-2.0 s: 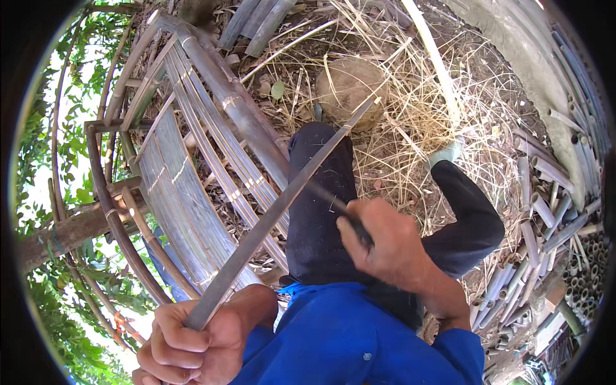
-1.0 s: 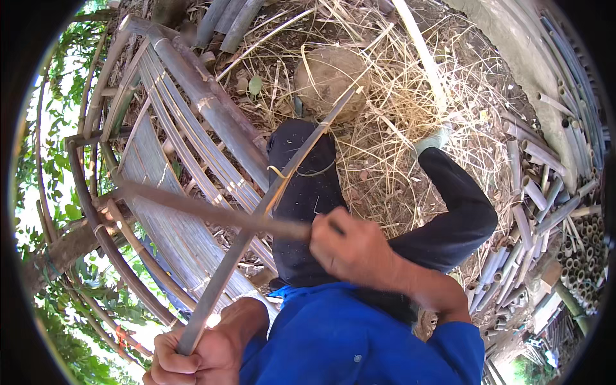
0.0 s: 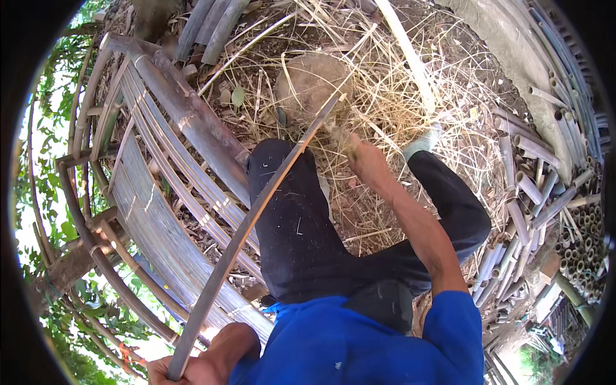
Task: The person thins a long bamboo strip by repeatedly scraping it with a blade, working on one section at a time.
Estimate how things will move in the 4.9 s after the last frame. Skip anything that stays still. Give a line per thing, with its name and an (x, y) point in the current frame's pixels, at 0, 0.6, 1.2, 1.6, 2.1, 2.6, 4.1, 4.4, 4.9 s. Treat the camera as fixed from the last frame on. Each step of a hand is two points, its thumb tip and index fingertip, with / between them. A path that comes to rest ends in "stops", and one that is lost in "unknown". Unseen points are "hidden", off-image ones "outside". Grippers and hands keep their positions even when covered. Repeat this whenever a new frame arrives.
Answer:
long thin bamboo strip: (253, 217) (234, 253) (247, 246) (246, 228) (254, 213) (225, 229) (245, 234) (247, 229) (241, 215)
machete with dark handle: (337, 135) (283, 214) (276, 171) (302, 159) (326, 120) (329, 130) (286, 135) (329, 122) (342, 103)
right hand: (345, 151)/(349, 148) (309, 242)/(315, 232) (316, 229)/(322, 225) (326, 198)/(328, 190) (350, 145)/(352, 139) (344, 164)/(351, 155) (322, 183)/(327, 175) (337, 147)/(341, 143) (353, 134)/(357, 129)

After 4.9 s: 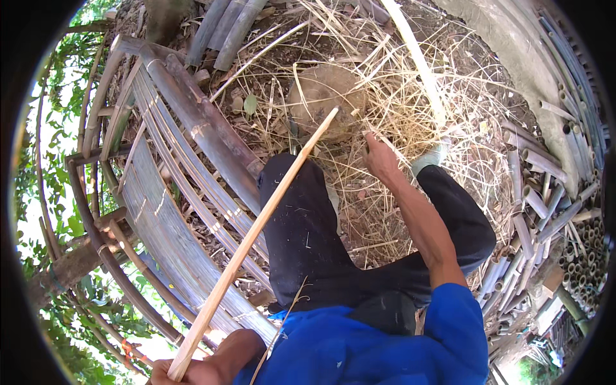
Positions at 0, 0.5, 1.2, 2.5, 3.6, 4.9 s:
long thin bamboo strip: (256, 229) (254, 225) (261, 220) (163, 384) outside (354, 179)
machete with dark handle: (356, 116) (269, 173) (370, 121) (370, 129) (443, 87) (323, 242)
right hand: (367, 147)/(370, 143) (323, 202)/(325, 198) (375, 150)/(377, 145) (376, 166)/(383, 159) (446, 159)/(441, 167) (347, 260)/(380, 238)

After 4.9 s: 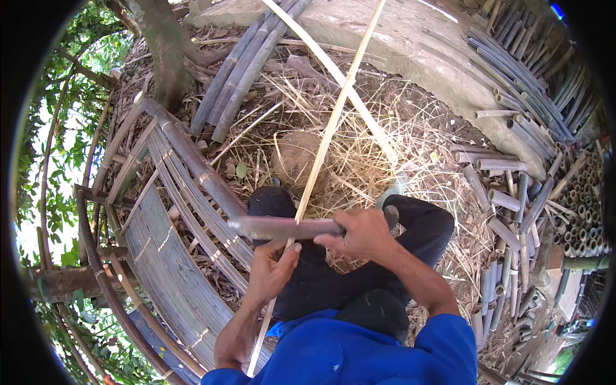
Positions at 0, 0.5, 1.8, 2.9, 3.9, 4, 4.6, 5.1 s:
long thin bamboo strip: (315, 173) (308, 192) (295, 213) (305, 198) (320, 211) (321, 216) (313, 203) (316, 199)
machete with dark handle: (303, 228) (336, 173) (295, 255) (318, 199) (348, 169) (367, 146) (320, 202) (337, 180)
left hand: (297, 249)/(303, 242) (288, 268)/(293, 256) (293, 266)/(293, 245) (298, 238)/(301, 231) (288, 287)/(290, 283) (284, 300)/(287, 297) (297, 236)/(306, 231) (299, 243)/(307, 238)
right hand: (322, 235)/(345, 223) (347, 192)/(366, 193) (320, 254)/(336, 240) (329, 213)/(346, 213) (359, 187)/(371, 196) (378, 159)/(391, 175) (336, 216)/(346, 220) (346, 197)/(357, 205)

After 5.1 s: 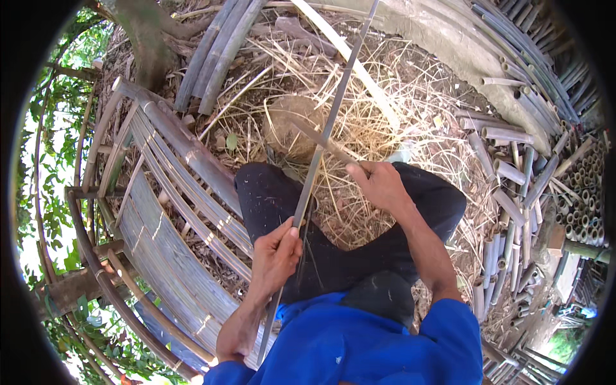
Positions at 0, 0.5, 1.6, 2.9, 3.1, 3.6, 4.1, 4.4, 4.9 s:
long thin bamboo strip: (312, 176) (315, 185) (311, 177) (330, 180) (323, 170) (322, 176) (335, 198) (323, 203) (280, 165)
machete with dark handle: (335, 151) (351, 147) (309, 215) (380, 122) (316, 195) (355, 137) (407, 101) (425, 75) (339, 167)
left hand: (295, 228)/(303, 220) (289, 270)/(293, 262) (299, 230)/(306, 220) (301, 232)/(311, 227) (307, 208)/(318, 202) (303, 228)/(312, 220) (281, 299)/(286, 288) (267, 279)/(270, 303) (277, 192)/(274, 175)
right hand: (346, 171)/(358, 179) (357, 161)/(371, 166) (332, 219)/(350, 212) (388, 140)/(393, 158) (337, 205)/(356, 200) (363, 156)/(380, 163) (414, 116)/(426, 135) (430, 91)/(435, 114) (356, 186)/(375, 191)

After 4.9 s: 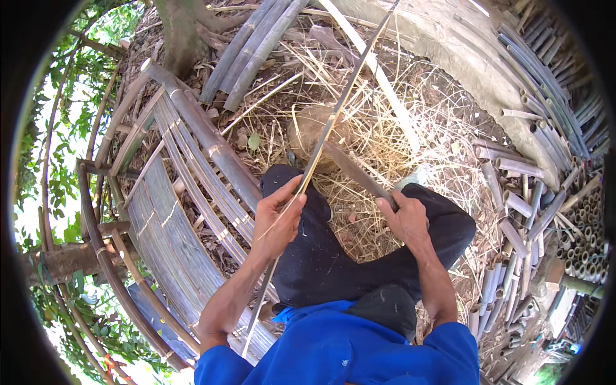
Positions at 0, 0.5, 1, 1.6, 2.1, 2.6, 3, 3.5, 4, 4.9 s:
long thin bamboo strip: (311, 168) (311, 171) (349, 176) (303, 195) (259, 194) (233, 222) (234, 230) (268, 207) (280, 201) (280, 202)
machete with dark handle: (364, 179) (346, 189) (347, 184) (413, 142) (347, 162) (353, 219) (364, 188) (348, 184) (311, 161) (353, 179)
left hand: (305, 195)/(302, 178) (319, 194)/(307, 172) (324, 236)/(321, 214) (216, 238)/(216, 230) (129, 258)/(172, 263) (91, 379)/(91, 339) (117, 376)/(118, 327) (139, 364)/(165, 314) (141, 370)/(167, 318) (136, 367)/(165, 316)
right hand: (378, 200)/(394, 206) (359, 210)/(379, 214) (364, 197)/(376, 193) (394, 137)/(388, 145) (332, 199)/(327, 197) (348, 221)/(346, 214) (365, 220)/(367, 196) (345, 195)/(351, 174) (331, 186)/(342, 182) (350, 185)/(358, 183)

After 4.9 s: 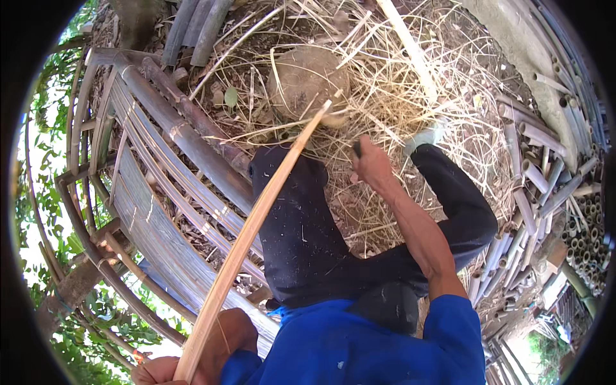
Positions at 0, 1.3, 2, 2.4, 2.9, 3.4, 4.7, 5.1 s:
long thin bamboo strip: (250, 229) (251, 226) (255, 225) (260, 215) (249, 220) (251, 223) (261, 230) (245, 240)
machete with dark handle: (353, 141) (355, 132) (299, 191) (346, 141) (347, 160) (266, 198) (355, 151) (313, 157)
right hand: (350, 150)/(361, 147) (352, 139)/(362, 137) (321, 199)/(327, 186) (340, 149)/(348, 141) (341, 168)/(353, 158) (306, 220)/(317, 206) (351, 157)/(360, 149) (328, 192)/(336, 181)

